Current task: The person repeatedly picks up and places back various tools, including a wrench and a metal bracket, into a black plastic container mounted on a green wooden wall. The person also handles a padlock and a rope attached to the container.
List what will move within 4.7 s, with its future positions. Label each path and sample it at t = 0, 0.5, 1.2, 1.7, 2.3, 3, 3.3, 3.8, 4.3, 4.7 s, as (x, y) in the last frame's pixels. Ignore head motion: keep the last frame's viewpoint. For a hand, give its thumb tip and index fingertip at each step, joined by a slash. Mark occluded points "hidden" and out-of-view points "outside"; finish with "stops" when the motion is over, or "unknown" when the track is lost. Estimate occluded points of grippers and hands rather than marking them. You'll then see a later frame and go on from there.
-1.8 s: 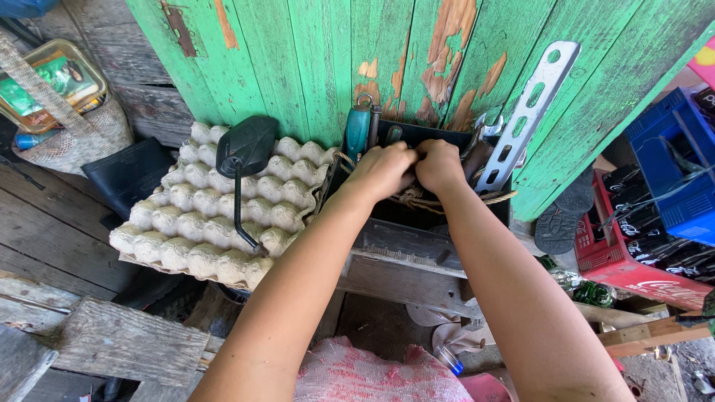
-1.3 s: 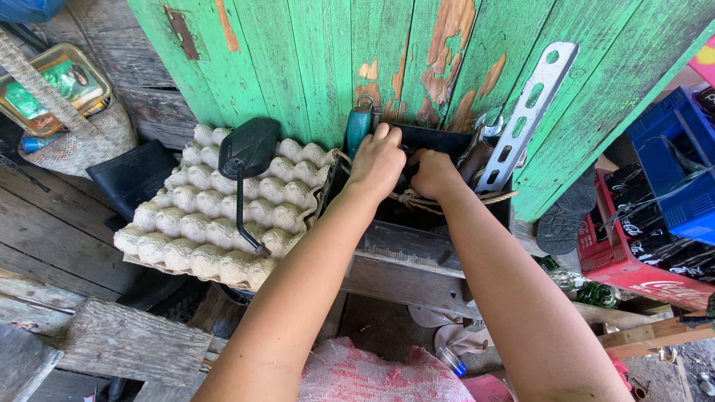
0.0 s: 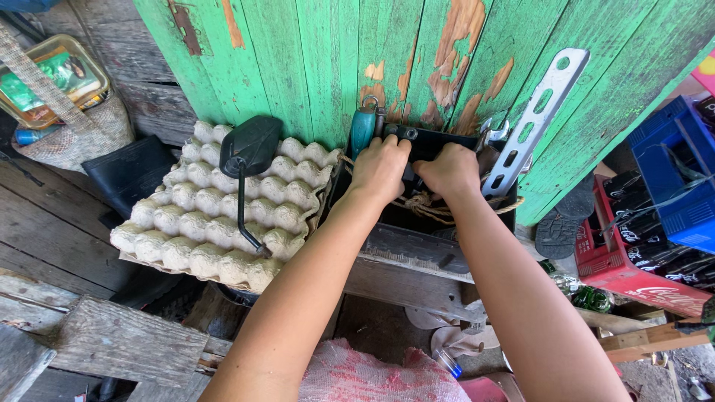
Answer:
black plastic part with electrical connector: (411, 160) (417, 152) (416, 156) (402, 137) (401, 138) (399, 138) (399, 134) (408, 132) (437, 154) (438, 161)
left hand: (390, 178)/(399, 154) (388, 175)/(397, 159) (395, 162)/(401, 128) (405, 142)/(373, 83) (405, 145)/(377, 85) (406, 147)/(377, 86) (405, 144)/(376, 86) (410, 149)/(391, 88) (419, 171)/(427, 132) (423, 181)/(428, 151)
right hand: (416, 165)/(435, 173) (437, 153)/(450, 152) (439, 151)/(439, 139) (407, 166)/(410, 151) (418, 188)/(414, 149) (415, 166)/(420, 154) (412, 175)/(419, 160) (411, 162)/(412, 112) (439, 147)/(450, 114) (445, 151)/(445, 130)

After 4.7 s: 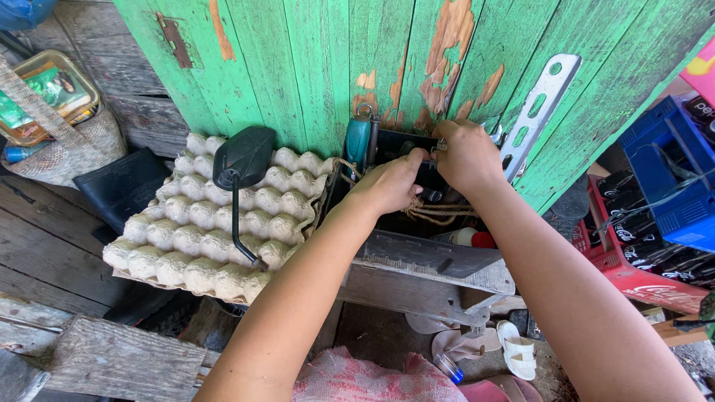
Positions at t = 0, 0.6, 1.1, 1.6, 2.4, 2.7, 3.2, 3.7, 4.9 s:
dark green-handled screwdriver: hidden hidden hidden hidden (401, 161) (386, 151) (377, 139) (421, 100) (371, 132)
black plastic part with electrical connector: (433, 168) (427, 172) (417, 169) (418, 175) hidden hidden hidden hidden hidden
left hand: (419, 188)/(422, 158) (394, 185)/(407, 166) (394, 165)/(402, 161) (404, 162)/(411, 151) (370, 136)/(383, 117) (326, 124)/(321, 102) (345, 119)/(341, 110) (362, 128)/(357, 112) (361, 119)/(358, 109)
right hand: (439, 157)/(439, 136) (449, 167)/(434, 159) (438, 169)/(429, 157) (416, 181)/(425, 159) (414, 174)/(428, 164) (384, 155)/(401, 146) (382, 135)/(388, 126) (409, 115)/(441, 70) (369, 153)/(374, 119)

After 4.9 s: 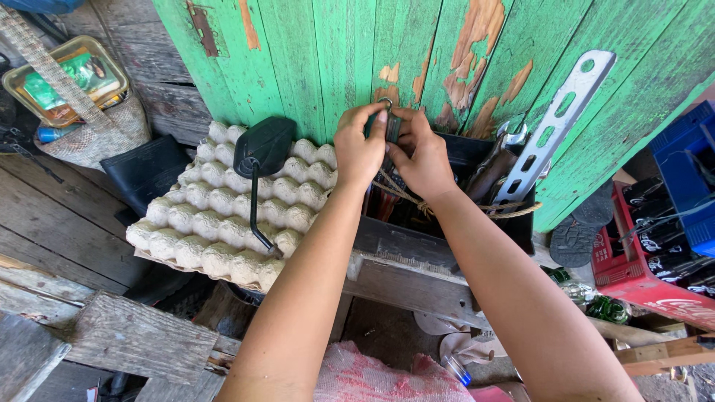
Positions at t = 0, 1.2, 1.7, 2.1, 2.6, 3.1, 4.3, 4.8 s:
red-handled screwdriver: (387, 199) (395, 182) (425, 139) (416, 142) (404, 156) stops
left hand: (384, 113)/(382, 103) (402, 129)/(392, 114) (402, 127)/(397, 119) (403, 122)/(398, 116) (399, 121)/(389, 100) (408, 122)/(369, 107) (380, 115)/(373, 113) (398, 112)/(383, 99)
right hand: (390, 148)/(398, 114) (396, 159)/(412, 119) (427, 114)/(444, 98) (414, 124)/(430, 104) (412, 148)/(416, 127) (418, 149)/(422, 132) (420, 146)/(422, 133) (443, 144)/(439, 127)

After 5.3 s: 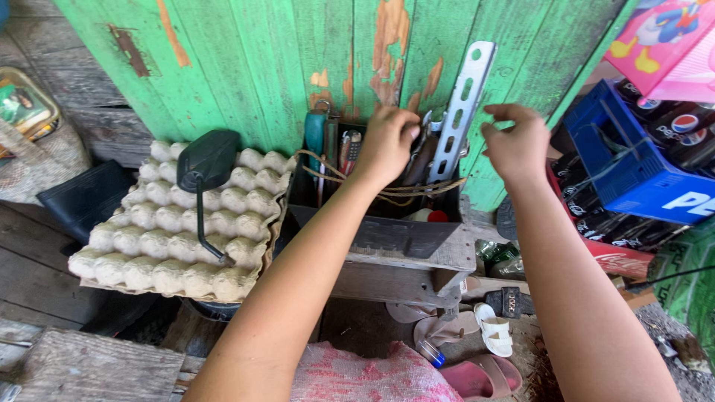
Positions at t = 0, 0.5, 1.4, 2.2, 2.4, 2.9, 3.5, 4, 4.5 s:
brown-handled tool: (421, 160) (423, 148) (426, 126) (424, 159) (425, 136) (429, 143) (431, 151) (425, 153) (425, 144)
left hand: (416, 130)/(416, 121) (423, 157)/(440, 130) (424, 151)/(427, 95) (412, 183)/(417, 148) (416, 169)/(412, 138) (415, 173)/(408, 141) (415, 167)/(414, 134) (414, 171)/(404, 152) (428, 169)/(413, 145)
right hand: (483, 124)/(488, 109) (462, 154)/(468, 135) (463, 152)/(468, 133) (462, 146)/(461, 135) (463, 144)/(457, 127) (463, 142)/(453, 125) (462, 134)/(451, 125) (475, 137)/(463, 115) (454, 154)/(463, 149)

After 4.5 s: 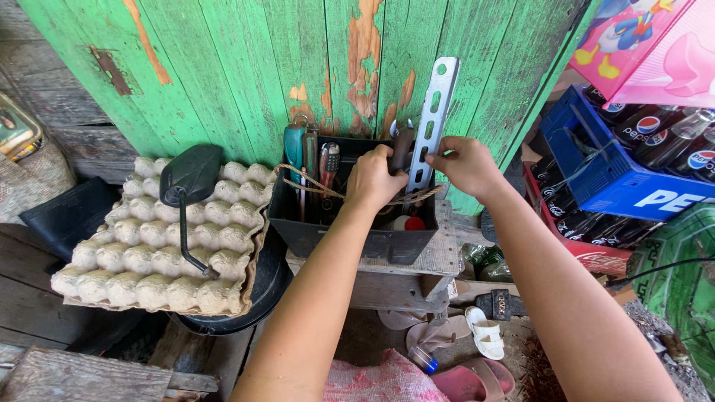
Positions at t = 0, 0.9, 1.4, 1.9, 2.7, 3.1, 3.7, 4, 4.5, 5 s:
left hand: (404, 176)/(390, 153) (397, 191)/(398, 152) (383, 172)/(378, 143) (375, 174)/(382, 155) (380, 165)/(383, 151) (384, 180)/(388, 142) (381, 186)/(385, 142) (382, 185)/(381, 143) (382, 179)/(381, 155) (388, 177)/(391, 148)
right hand: (428, 161)/(437, 156) (436, 163)/(443, 152) (427, 165)/(442, 138) (425, 167)/(429, 158) (425, 167)/(431, 159) (427, 167)/(433, 158) (425, 179)/(434, 136) (425, 181)/(423, 133) (425, 180)/(422, 136) (425, 179)/(425, 146)

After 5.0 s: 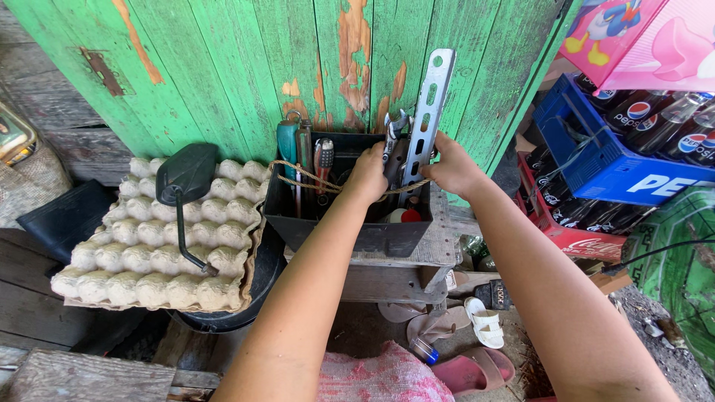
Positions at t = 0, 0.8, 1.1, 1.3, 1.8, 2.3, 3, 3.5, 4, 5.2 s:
brown-handled tool: (397, 160) (393, 133) (397, 137) (399, 141) (399, 144) (392, 136) stops
left hand: (383, 170)/(386, 141) (395, 154)/(383, 130) (395, 169)/(389, 135) (391, 180)/(393, 132) (398, 178)/(388, 146) (330, 165)/(345, 142) (299, 168)/(312, 145) (305, 171)/(313, 143) (306, 171)/(313, 143) (321, 196)/(336, 184)
right hand: (420, 171)/(419, 138) (421, 170)/(432, 143) (422, 170)/(429, 141) (424, 170)/(429, 132) (424, 159)/(438, 138) (421, 139)/(420, 112) (359, 177)/(363, 165) (351, 166)/(348, 152) (369, 166)/(361, 160) (363, 193)/(357, 184)

